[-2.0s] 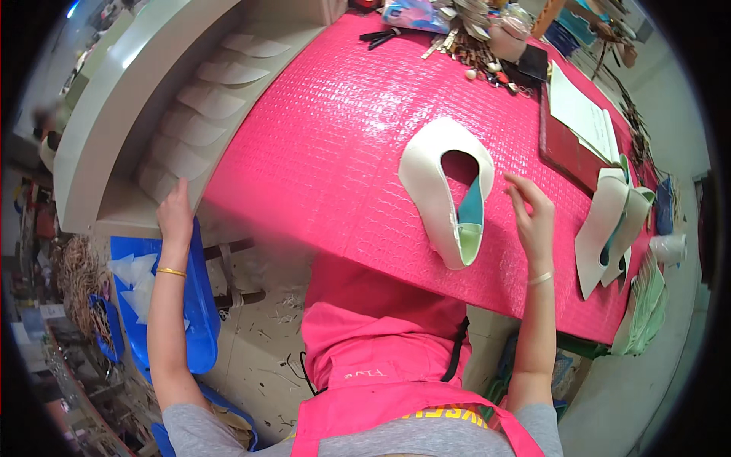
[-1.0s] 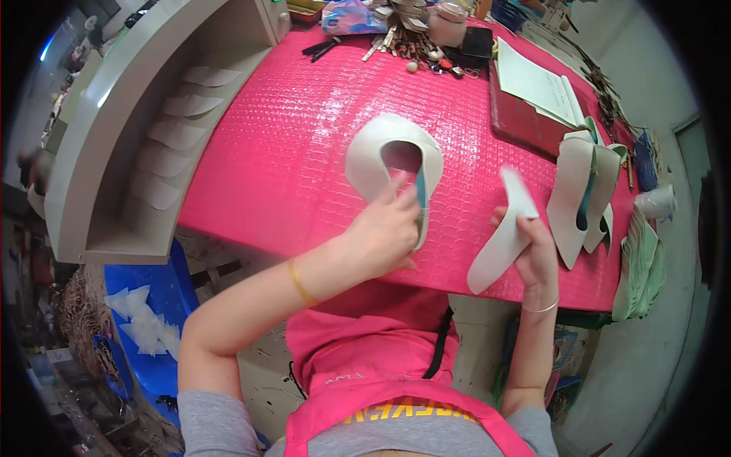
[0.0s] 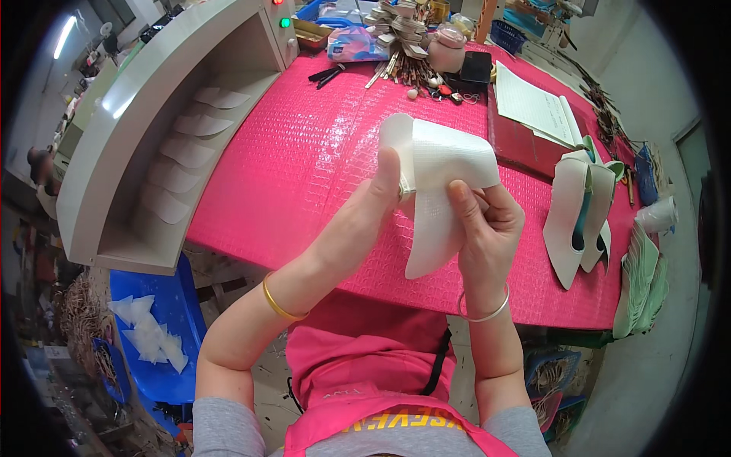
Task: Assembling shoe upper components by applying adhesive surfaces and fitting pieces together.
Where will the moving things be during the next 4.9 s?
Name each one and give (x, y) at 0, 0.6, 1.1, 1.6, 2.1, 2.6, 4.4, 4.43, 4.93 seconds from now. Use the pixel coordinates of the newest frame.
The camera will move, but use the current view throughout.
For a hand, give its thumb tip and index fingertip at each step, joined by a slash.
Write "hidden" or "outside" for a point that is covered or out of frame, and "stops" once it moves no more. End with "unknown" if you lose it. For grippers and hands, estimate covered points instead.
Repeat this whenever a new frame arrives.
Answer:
white shoe upper with teal and green lining: (400, 166) (419, 193) (439, 119) (432, 169) (451, 181) (447, 176) (404, 210) (403, 212) (392, 203)
translucent white adhesive stiffener: (443, 177) (453, 141) (474, 149) (442, 211) (455, 230) (461, 213) (372, 214) (371, 210) (367, 196)
left hand: (386, 153)/(441, 164) (439, 57)/(456, 98) (465, 180)/(473, 162) (424, 251)/(431, 242) (417, 255)/(427, 240) (432, 258)/(438, 239) (347, 188)/(371, 198) (339, 182)/(366, 194) (327, 169)/(361, 175)
right hand: (451, 189)/(450, 160) (448, 192)/(478, 153) (486, 165)/(493, 165) (463, 173)/(465, 167) (509, 217)/(503, 215) (485, 178)/(514, 150) (397, 224)/(396, 217) (382, 261)/(389, 237) (380, 239)/(375, 237)

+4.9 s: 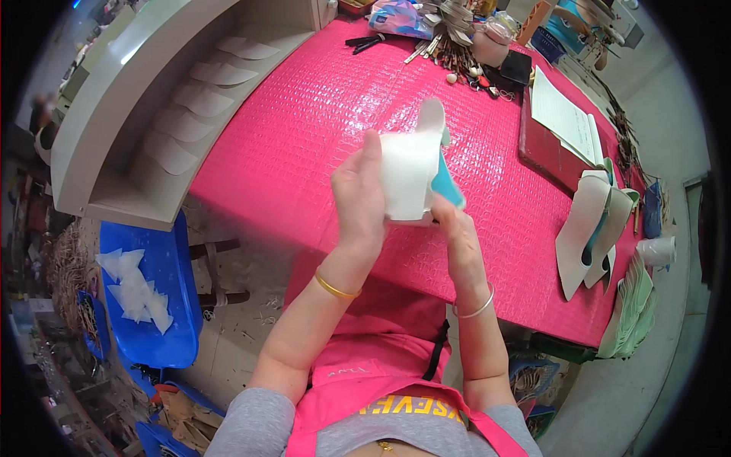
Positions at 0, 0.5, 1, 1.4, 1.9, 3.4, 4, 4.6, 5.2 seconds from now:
white shoe upper with teal and green lining: (428, 183) (426, 122) (425, 130) (424, 123) (364, 142) (433, 149) (414, 148) (391, 194) (408, 184)
translucent white adhesive stiffener: (409, 171) (430, 138) (468, 168) (425, 131) (310, 120) hidden hidden hidden hidden
left hand: (371, 135)/(403, 148) (394, 119)/(409, 145) (476, 215)/(467, 196) (408, 159)/(413, 149) (326, 142)/(277, 129) (415, 196)/(441, 186) (376, 171)/(408, 156) (387, 292)/(389, 261) (429, 233)/(425, 219)
right hand: (416, 219)/(409, 216) (424, 177)/(413, 164) (518, 154)/(483, 162) (413, 164)/(417, 140) (408, 136)/(426, 106) (453, 96)/(448, 114) (423, 78)/(428, 94) (412, 197)/(404, 181) (472, 220)/(470, 216)

